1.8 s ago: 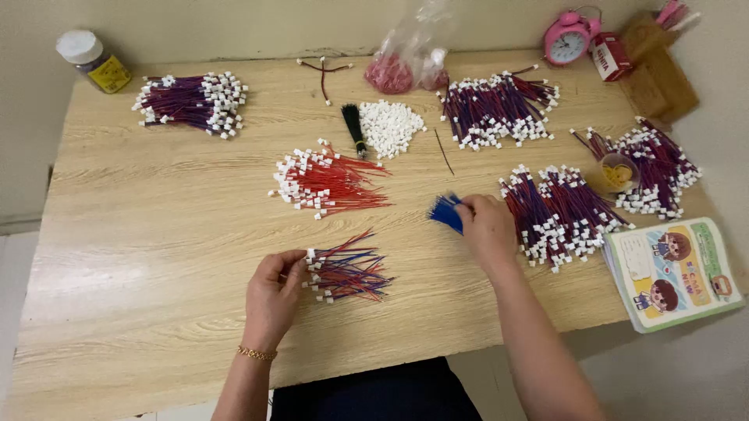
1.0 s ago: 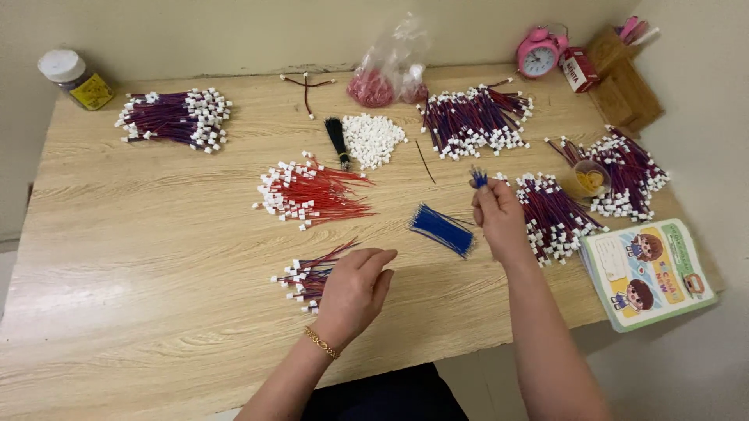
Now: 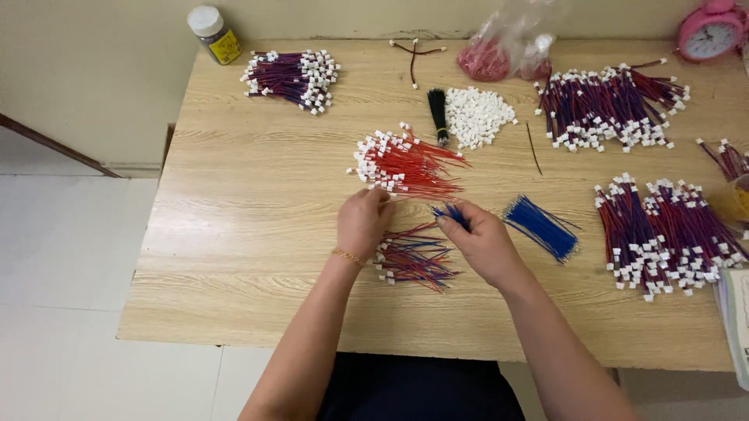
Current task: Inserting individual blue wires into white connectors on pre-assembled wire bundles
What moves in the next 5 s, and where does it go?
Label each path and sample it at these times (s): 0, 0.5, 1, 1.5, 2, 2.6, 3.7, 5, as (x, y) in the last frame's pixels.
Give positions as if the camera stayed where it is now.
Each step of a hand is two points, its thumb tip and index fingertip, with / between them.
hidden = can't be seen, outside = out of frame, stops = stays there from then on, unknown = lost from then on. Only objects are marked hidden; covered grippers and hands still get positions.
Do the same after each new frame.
small bunch of blue wires: (453, 215) (440, 237) (437, 244) (443, 243) (440, 242) (432, 246) (436, 242) (442, 217)
red wire with white connector: (407, 199) (417, 236) (416, 241) (418, 236) (413, 240) (411, 247) (414, 248) hidden
red wire with white connector: hidden hidden hidden hidden (425, 255) (425, 255) (425, 255) (416, 223)
left hand: (393, 205)/(388, 199) (411, 242)/(409, 231) (412, 248)/(411, 238) (410, 242)/(410, 238) (403, 245)/(406, 231) (396, 246)/(404, 236) (400, 249)/(408, 238) (398, 228)/(395, 218)
right hand: (442, 220)/(441, 217) (426, 245)/(428, 236) (422, 250)/(423, 246) (424, 242)/(422, 240) (422, 247)/(429, 243) (415, 252)/(422, 247) (420, 255)/(426, 252) (437, 217)/(434, 218)

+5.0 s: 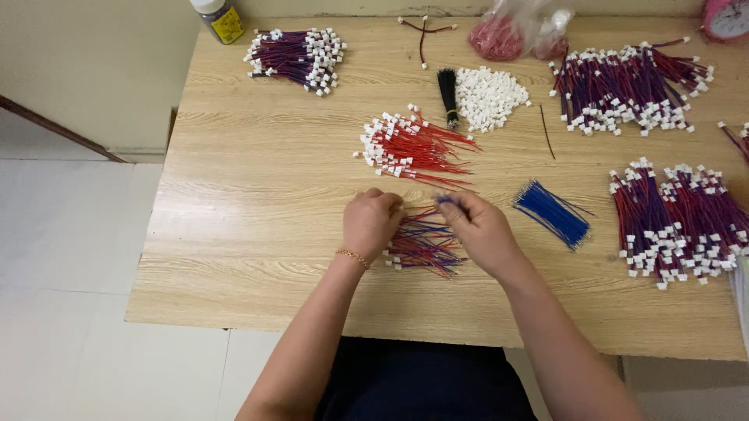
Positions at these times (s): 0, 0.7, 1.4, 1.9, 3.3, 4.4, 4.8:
small bunch of blue wires: (447, 202) (447, 221) (444, 218) (436, 222) (431, 226) (460, 187) (472, 182)
red wire with white connector: (421, 207) (421, 238) (405, 249) (407, 254) (409, 243) (419, 203) hidden
left hand: (402, 213)/(399, 203) (415, 228)/(413, 216) (404, 231)/(401, 212) (400, 230)/(404, 217) (400, 229)/(402, 215) (390, 218)/(397, 210) (402, 189)/(403, 182)
right hand: (442, 202)/(439, 202) (430, 228)/(430, 225) (425, 225)/(429, 220) (427, 230)/(432, 223) (418, 232)/(425, 226) (450, 190)/(441, 199) (468, 182)/(461, 189)

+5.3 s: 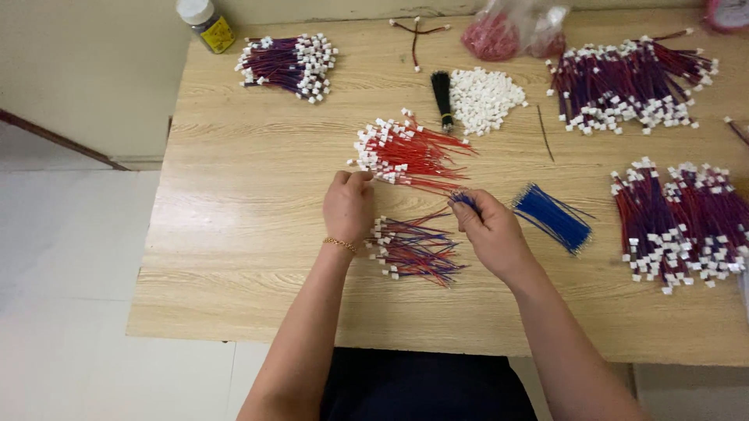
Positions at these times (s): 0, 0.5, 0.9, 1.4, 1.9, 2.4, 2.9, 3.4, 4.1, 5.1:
small bunch of blue wires: (466, 202) (452, 210) (450, 213) (442, 225) (442, 236) (435, 239) (428, 238) (482, 187) (458, 212) (439, 237)
red wire with white connector: hidden (423, 187) (423, 190) (414, 231) (411, 245) (406, 247) (409, 248) hidden hidden hidden
red wire with white connector: hidden hidden hidden hidden hidden hidden hidden hidden (428, 199) (415, 235)
left hand: (366, 187)/(369, 180) (396, 185)/(393, 177) (400, 187)/(392, 181) (405, 224)/(405, 214) (405, 234)/(408, 224) (396, 235)/(400, 225) (409, 239)/(408, 229) (401, 210)/(398, 200) (410, 195)/(410, 189) (410, 238)/(407, 231)
right hand: (458, 202)/(454, 208) (448, 209)/(444, 216) (444, 213)/(437, 216) (431, 224)/(428, 227) (425, 237)/(426, 231) (419, 243)/(423, 241) (415, 244)/(418, 240) (477, 188)/(468, 199) (448, 213)/(446, 215) (426, 236)/(421, 237)

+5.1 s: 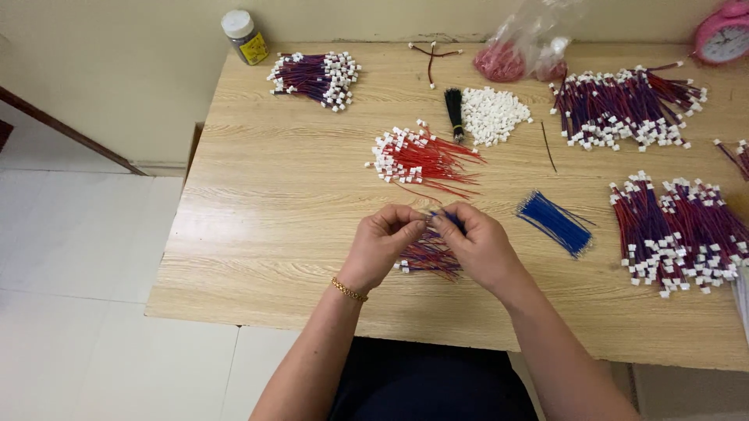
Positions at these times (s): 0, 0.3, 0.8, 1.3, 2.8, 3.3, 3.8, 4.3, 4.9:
small bunch of blue wires: (452, 221) (452, 220) (452, 224) (442, 234) (478, 196) (465, 200) (460, 215) (446, 231) (444, 233)
red wire with white connector: (429, 219) (430, 220) (425, 223) (418, 236) (425, 217) hidden hidden hidden hidden
red wire with white connector: (418, 193) (418, 193) (418, 193) (418, 193) (418, 193) (421, 194) (412, 212) (418, 231) (414, 232)
left hand: (424, 224)/(421, 218) (423, 225)/(420, 219) (413, 228)/(413, 219) (409, 236)/(411, 227) (390, 219)/(390, 210) (390, 182)/(390, 179) (389, 204)/(390, 198) (411, 232)/(412, 226) (399, 229)/(406, 223)
right hand: (439, 219)/(435, 221) (434, 225)/(434, 226) (431, 228)/(437, 225) (428, 240)/(432, 231) (462, 198)/(452, 203) (460, 203)/(458, 211) (440, 218)/(440, 219) (428, 236)/(431, 229) (426, 236)/(431, 234)

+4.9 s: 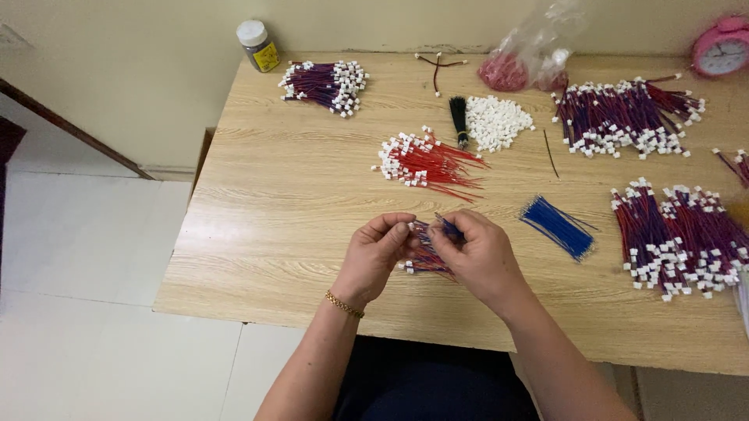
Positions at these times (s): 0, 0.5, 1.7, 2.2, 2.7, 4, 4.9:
small bunch of blue wires: (449, 229) (452, 231) (442, 231) (435, 229) (485, 187) (459, 206) (445, 222)
red wire with white connector: hidden hidden hidden hidden hidden (440, 187) (430, 219)
left hand: (405, 227)/(412, 221) (410, 230)/(418, 223) (410, 229)/(417, 223) (413, 229)/(419, 224) (401, 204)/(402, 199) (419, 186)/(418, 185) (422, 223)/(420, 217)
right hand: (432, 232)/(437, 229) (434, 234)/(439, 230) (428, 236)/(432, 234) (423, 233)/(427, 231) (475, 187)/(464, 195) (455, 203)/(447, 210) (436, 220)/(432, 222)

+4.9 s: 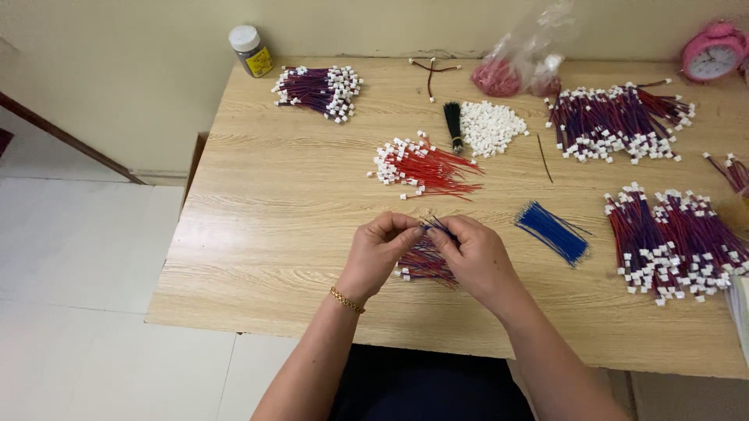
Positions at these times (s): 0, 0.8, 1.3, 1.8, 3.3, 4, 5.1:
small bunch of blue wires: (442, 230) (444, 231) (443, 232) (442, 231) (454, 215) (449, 226) (440, 230)
red wire with white connector: (433, 194) (433, 194) (433, 194) (433, 194) (422, 204) (428, 226) (423, 226)
left hand: (419, 230)/(417, 224) (411, 231)/(415, 219) (408, 232)/(411, 219) (410, 232)/(411, 218) (401, 206)/(400, 196) (420, 229)/(421, 225) (411, 229)/(417, 220)
right hand: (434, 229)/(430, 230) (430, 234)/(436, 234) (430, 236)/(435, 232) (427, 235)/(433, 232) (442, 218)/(440, 216) (433, 231)/(433, 227) (427, 231)/(432, 231)

